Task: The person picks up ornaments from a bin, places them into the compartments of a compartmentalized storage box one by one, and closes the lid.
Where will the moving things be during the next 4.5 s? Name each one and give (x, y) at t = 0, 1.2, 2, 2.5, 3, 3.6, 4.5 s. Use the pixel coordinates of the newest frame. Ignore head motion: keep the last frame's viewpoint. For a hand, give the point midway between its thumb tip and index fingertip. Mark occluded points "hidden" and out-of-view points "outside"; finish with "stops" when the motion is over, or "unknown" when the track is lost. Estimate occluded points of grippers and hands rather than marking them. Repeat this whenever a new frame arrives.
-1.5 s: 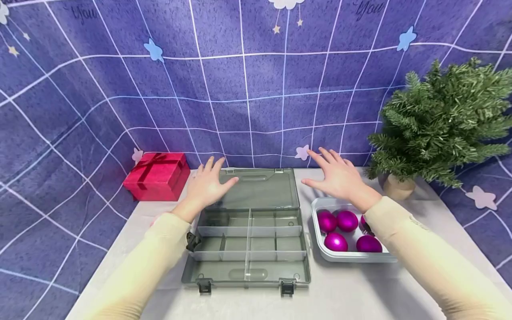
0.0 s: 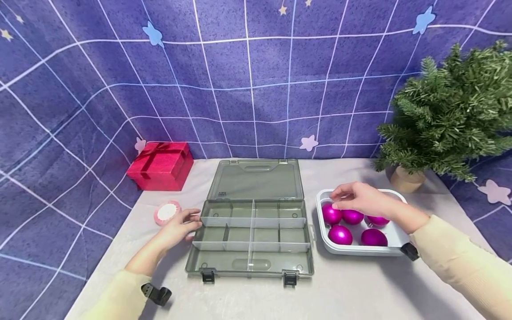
magenta ball ornament: (331, 213) (332, 213) (328, 190) (287, 187) (250, 194) (228, 203) (221, 211)
right hand: (326, 203) (324, 213) (324, 187) (284, 184) (246, 191) (226, 200) (221, 204)

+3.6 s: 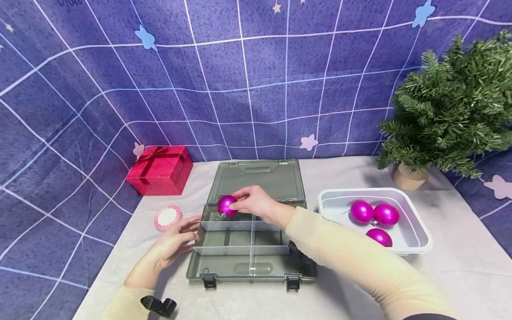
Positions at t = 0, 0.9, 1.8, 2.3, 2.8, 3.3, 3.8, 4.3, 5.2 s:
magenta ball ornament: (227, 206) (221, 214) (215, 215) stops
magenta ball ornament: (343, 241) (343, 241) (343, 241) (343, 241) (343, 241) (343, 241) (351, 238) (350, 237) (323, 194)
right hand: (225, 203) (221, 207) (236, 176) (275, 174) (319, 198) (326, 223) (338, 233) (342, 238) (320, 187)

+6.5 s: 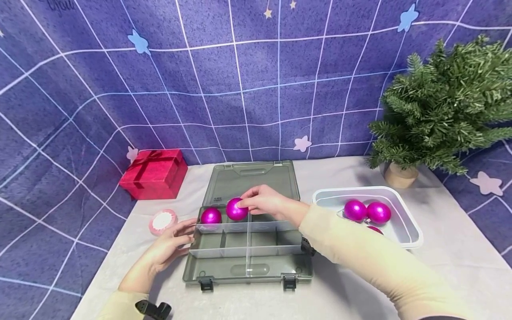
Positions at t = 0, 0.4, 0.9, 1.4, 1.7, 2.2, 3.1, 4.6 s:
magenta ball ornament: (355, 211) (355, 211) (355, 211) (355, 211) (355, 211) (355, 211) (355, 210) (338, 228)
right hand: (234, 204) (234, 206) (237, 208) (248, 193) (270, 180) (326, 179) (349, 203) (332, 225)

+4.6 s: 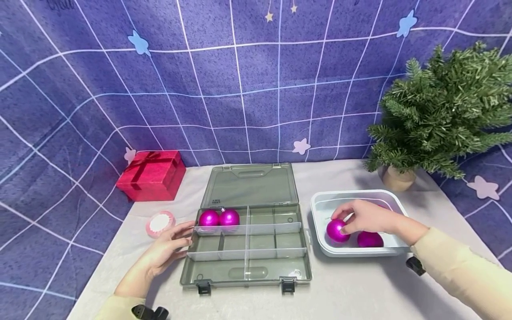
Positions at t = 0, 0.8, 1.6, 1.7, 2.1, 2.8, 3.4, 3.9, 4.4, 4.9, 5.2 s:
magenta ball ornament: (338, 231) (294, 193) (263, 207) (263, 209) (262, 214) (269, 219) stops
magenta ball ornament: (370, 240) (370, 240) (370, 240) (370, 240) (370, 240) (370, 240) (370, 240) (370, 240) (374, 239) (369, 239) (363, 230)
right hand: (331, 227) (294, 190) (260, 203) (260, 205) (260, 210) (269, 195) (322, 187) (352, 219) (361, 235) (362, 239) (354, 226)

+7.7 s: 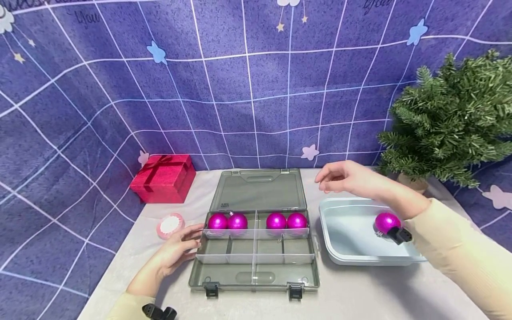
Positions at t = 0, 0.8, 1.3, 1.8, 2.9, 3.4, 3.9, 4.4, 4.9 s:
magenta ball ornament: (387, 223) (387, 223) (389, 223) (386, 219) (363, 211) (329, 194) (283, 193) (250, 218) (227, 238)
right hand: (314, 185) (368, 209) (374, 222) (377, 221) (355, 209) (325, 191) (280, 190) (246, 213) (223, 232)

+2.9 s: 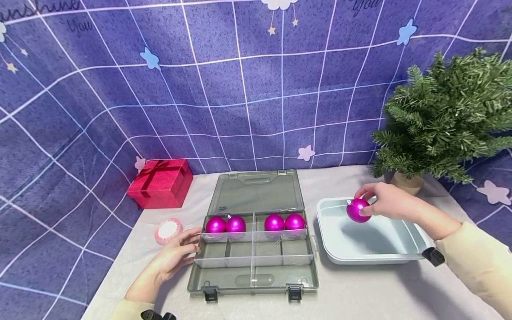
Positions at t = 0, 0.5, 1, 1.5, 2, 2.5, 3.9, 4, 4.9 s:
magenta ball ornament: (358, 210) (325, 194) (279, 194) (246, 220) (224, 241) (216, 244) (211, 249) stops
left hand: (195, 239) (195, 239) (195, 239) (195, 239) (195, 239) (195, 239) (194, 204) (195, 199) (208, 184)
right hand: (352, 208) (321, 191) (276, 191) (243, 216) (221, 235) (213, 240) (295, 169) (297, 166) (291, 179)

